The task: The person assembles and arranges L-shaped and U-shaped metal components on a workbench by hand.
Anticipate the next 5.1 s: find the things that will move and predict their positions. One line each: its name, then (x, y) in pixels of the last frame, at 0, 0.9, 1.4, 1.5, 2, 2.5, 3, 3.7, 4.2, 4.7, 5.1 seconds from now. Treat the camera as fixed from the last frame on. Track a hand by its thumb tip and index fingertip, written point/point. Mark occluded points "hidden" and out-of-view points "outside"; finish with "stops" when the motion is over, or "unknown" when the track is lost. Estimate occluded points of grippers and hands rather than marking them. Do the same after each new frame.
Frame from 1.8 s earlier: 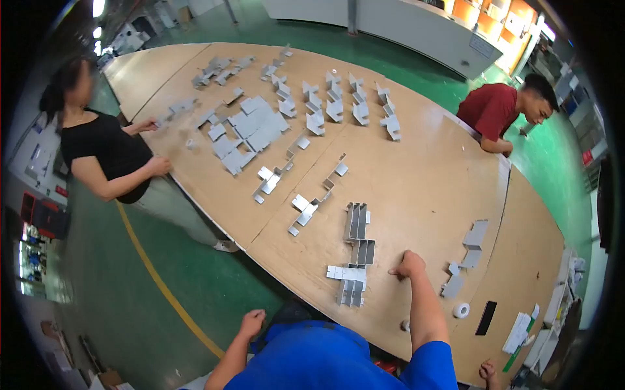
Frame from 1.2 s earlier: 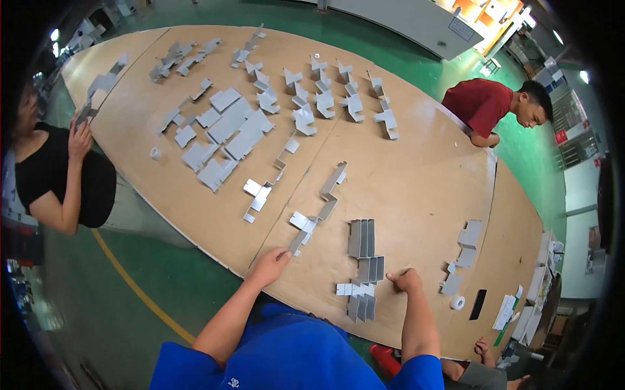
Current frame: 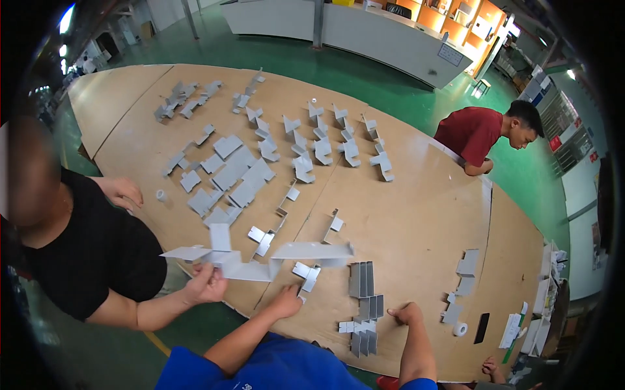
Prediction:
grey stepped metal bracket: (259, 265) (259, 265) (315, 310) (320, 310) (335, 296) (356, 307) (357, 352) (382, 318) (421, 296) (411, 300) (413, 308)
left hand: (300, 298)/(296, 285) (290, 311)/(284, 293) (309, 322)/(326, 309) (316, 323)/(331, 315) (333, 316)/(342, 319) (354, 318)/(349, 318) (371, 361)/(358, 351) (359, 363)/(342, 319) (394, 348)/(389, 332) (400, 342)/(399, 340) (395, 342)/(394, 340)
right hand: (387, 312)/(399, 318) (391, 309)/(409, 308) (391, 309)/(406, 310) (394, 309)/(409, 310) (405, 317)/(405, 320) (431, 326)/(432, 324) (387, 357)/(392, 350) (408, 338)/(408, 338) (420, 327)/(413, 325) (416, 333)/(409, 329) (412, 354)/(413, 332)

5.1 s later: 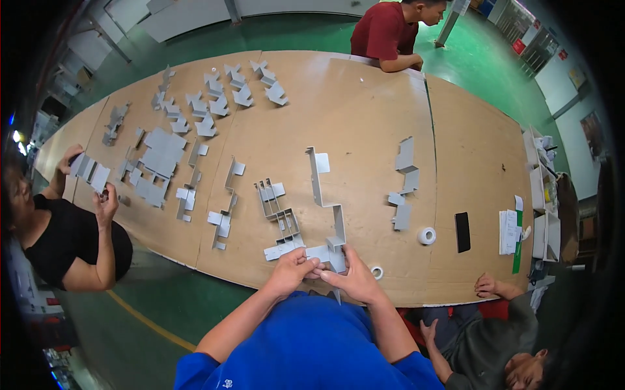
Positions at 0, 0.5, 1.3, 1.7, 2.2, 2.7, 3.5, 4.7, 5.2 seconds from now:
grey stepped metal bracket: (334, 216) (329, 221) (302, 222) hidden hidden hidden hidden hidden hidden
grey stepped metal bracket: (90, 172) (90, 172) (90, 172) (90, 172) (214, 209) (319, 208) (314, 202) (280, 196) (280, 200)
stack of nested grey metal brackets: (285, 222) (285, 222) (282, 221) (267, 226) (267, 226) (267, 226) (267, 226) (277, 216) (284, 221)
left hand: (316, 258)/(319, 258) (262, 239)/(266, 241) (272, 243)/(264, 232) (206, 231)/(216, 213) (236, 229)/(244, 218) (322, 220)/(335, 227) (260, 229)/(269, 232) (298, 213)/(296, 217) (297, 211)/(298, 224)
right hand: (327, 267)/(333, 242) (330, 253)/(332, 239) (307, 252)/(314, 234) (308, 256)/(317, 232) (335, 241)/(339, 230) (327, 261)/(347, 215) (332, 216)/(327, 206) (313, 216)/(314, 206) (313, 216)/(314, 207)

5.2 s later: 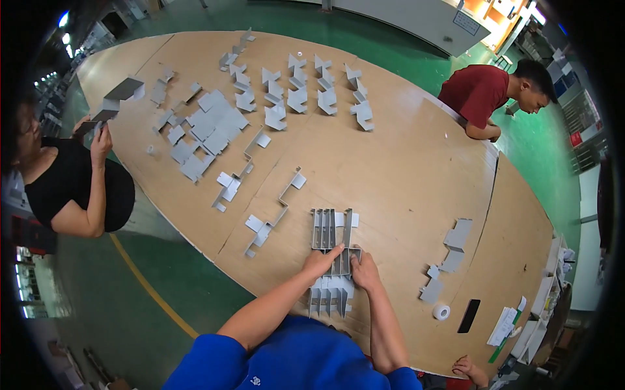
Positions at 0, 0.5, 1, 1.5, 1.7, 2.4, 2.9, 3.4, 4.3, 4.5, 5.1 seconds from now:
stack of nested grey metal brackets: (333, 261) (337, 259) (354, 263) (368, 317) (373, 314) (365, 306) stops
roll of clear stretch film: (441, 312) (441, 312) (441, 312) (441, 312) (441, 312) (441, 312) (441, 312) (440, 310) (477, 306) (478, 304) (470, 295)
left hand: (342, 246)/(334, 255) (342, 249)/(335, 250) (350, 267)/(345, 255) (353, 293)/(360, 270) (353, 297)/(365, 276) (319, 299)/(326, 283) (294, 272)/(292, 248) (290, 274)/(293, 264) (395, 272)/(404, 238) (453, 276)/(447, 262) (438, 298)/(461, 260)
right hand: (353, 255)/(357, 245) (349, 255)/(351, 245) (358, 271)/(369, 248) (358, 293)/(379, 278) (361, 295)/(386, 277) (395, 332)/(398, 330) (432, 323)/(430, 324) (433, 311)/(426, 315) (469, 297)/(480, 273) (467, 289)/(487, 265) (466, 286)/(469, 249)

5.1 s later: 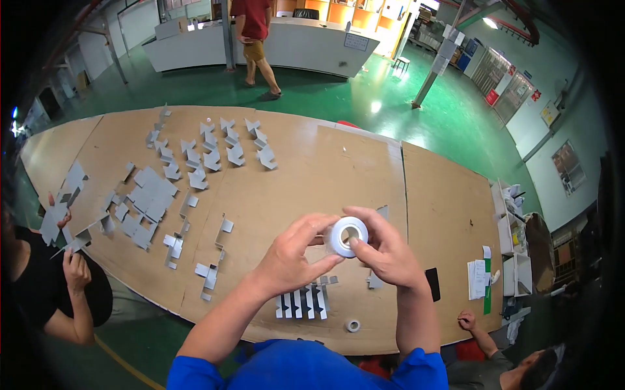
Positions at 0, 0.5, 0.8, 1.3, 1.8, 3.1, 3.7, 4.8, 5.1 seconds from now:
roll of clear stretch film: (347, 237) (331, 237) (328, 224) (312, 226) (306, 224) hidden (332, 299) (327, 312) (329, 313)
left hand: (339, 258)/(337, 221) (288, 226)/(287, 222) (262, 222)/(263, 219) (262, 225)/(272, 232) (311, 241)/(303, 231) (289, 310)/(289, 305) (321, 322)/(289, 296) (309, 313)/(292, 286) (303, 314)/(291, 291)
right hand: (359, 240)/(349, 213) (338, 236)/(322, 220) (334, 227)/(327, 214) (323, 236)/(315, 219) (317, 223)/(312, 210) (344, 294)/(336, 288) (336, 295)/(326, 282) (330, 310)/(323, 284) (330, 312)/(318, 286)

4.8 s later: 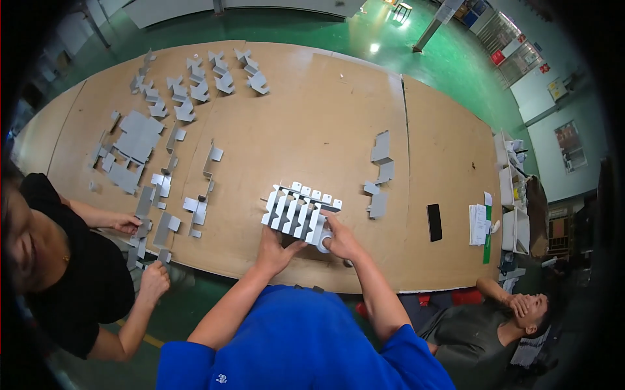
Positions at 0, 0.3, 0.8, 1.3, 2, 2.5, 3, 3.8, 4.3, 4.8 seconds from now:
stack of nested grey metal brackets: (298, 216) (293, 220) (295, 222) (293, 214) (320, 174) (298, 228) (286, 179) (312, 204) (318, 198) (297, 171)
roll of clear stretch film: (325, 241) (327, 241) (329, 240) (336, 241) (322, 263) (329, 186) (313, 256) (335, 206) (323, 246) (327, 253)
left hand: (305, 242)/(286, 212) (298, 245)/(284, 219) (310, 255)/(298, 227) (311, 244)/(286, 215) (317, 218)/(299, 183) (293, 256)/(300, 219) (281, 234)/(294, 182) (289, 267)/(287, 215) (307, 240)/(303, 204) (285, 223)/(273, 184)
right hand: (328, 240)/(319, 212) (329, 243)/(314, 213) (330, 242)/(314, 216) (337, 242)/(331, 214) (333, 261)/(331, 237) (339, 188)/(332, 172) (318, 254)/(312, 238) (337, 211)/(330, 204) (331, 251)/(322, 229) (330, 248)/(323, 235)

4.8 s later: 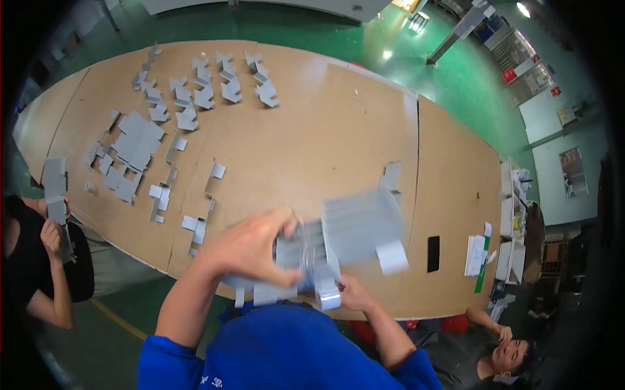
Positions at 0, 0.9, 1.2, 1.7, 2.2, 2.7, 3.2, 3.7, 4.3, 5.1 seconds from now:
stack of nested grey metal brackets: (312, 249) (295, 238) (297, 238) (295, 239) (296, 236) (304, 186) (317, 139) (308, 143) (307, 152) (307, 152)
roll of clear stretch film: (328, 293) (310, 267) (364, 357) (377, 288) (371, 292) stops
left hand: (292, 276)/(281, 234) (298, 257)/(298, 242) (306, 260)/(301, 241) (302, 260)/(297, 225) (299, 261)/(297, 225) (317, 200)/(296, 175) (331, 151)/(315, 131) (326, 162)/(308, 137) (266, 267)/(256, 245) (205, 255)/(200, 249)
right hand: (330, 282)/(325, 271) (306, 267)/(303, 260) (348, 355)/(339, 355) (379, 288)/(383, 287) (375, 293)/(381, 286) (377, 285)/(383, 280) (376, 279)/(380, 275) (378, 279)/(383, 275) (383, 282)/(389, 275) (306, 295)/(310, 289)

